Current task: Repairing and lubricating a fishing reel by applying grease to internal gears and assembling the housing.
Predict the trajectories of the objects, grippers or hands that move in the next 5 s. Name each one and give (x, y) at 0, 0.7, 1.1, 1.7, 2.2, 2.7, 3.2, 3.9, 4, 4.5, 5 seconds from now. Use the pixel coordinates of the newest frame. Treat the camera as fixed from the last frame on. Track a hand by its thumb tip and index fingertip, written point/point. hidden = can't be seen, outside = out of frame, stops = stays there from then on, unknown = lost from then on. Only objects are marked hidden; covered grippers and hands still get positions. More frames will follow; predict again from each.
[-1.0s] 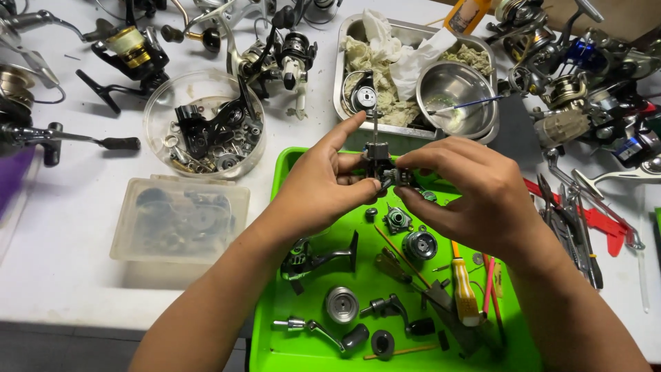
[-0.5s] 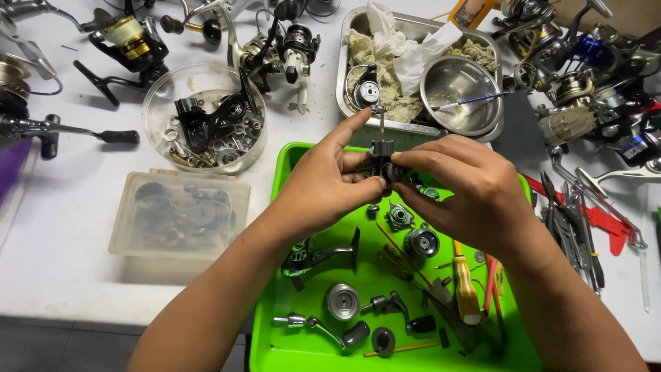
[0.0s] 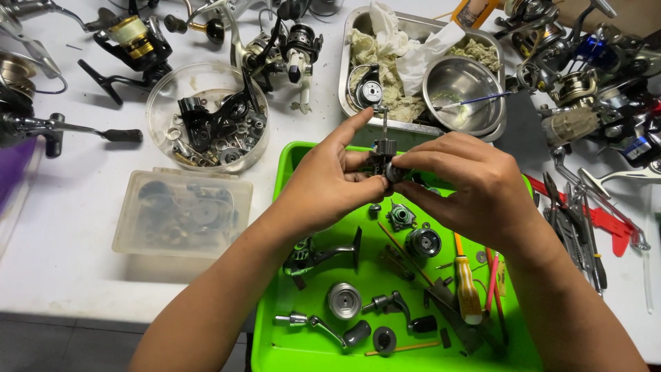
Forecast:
dark fishing reel body with shaft and gear: (385, 159) (386, 159) (387, 158) (390, 158) (389, 157) (390, 157) (391, 158) (391, 160) (392, 161) (408, 156) (415, 160)
left hand: (386, 181)/(373, 108) (386, 180)/(374, 108) (386, 183)/(374, 101) (388, 183)/(376, 100) (388, 169)/(380, 108) (389, 167)/(378, 109) (388, 170)/(379, 109) (389, 173)/(379, 110) (388, 173)/(379, 110) (395, 178)/(384, 89) (394, 181)/(402, 164)
right hand: (394, 182)/(397, 163) (396, 180)/(397, 161) (395, 176)/(399, 163) (396, 175)/(402, 164) (400, 172)/(407, 159) (403, 172)/(407, 160) (401, 171)/(409, 163) (405, 174)/(408, 161) (400, 173)/(412, 165) (416, 164)/(430, 155) (419, 166)/(433, 157)

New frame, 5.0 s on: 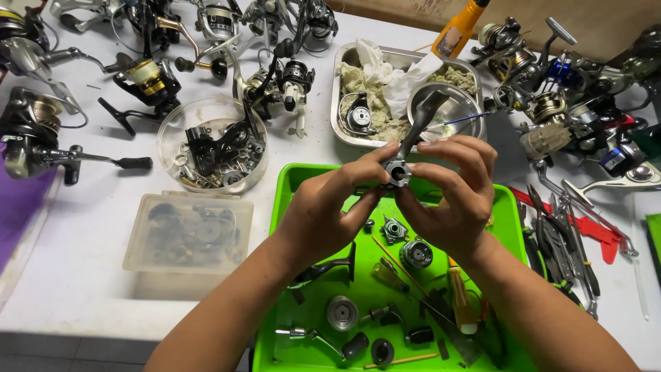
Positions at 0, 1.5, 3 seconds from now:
dark fishing reel body with shaft and gear: (396, 174) (390, 169) (381, 166)
left hand: (379, 193)/(383, 177) (378, 193)/(386, 168) (379, 187)/(369, 134)

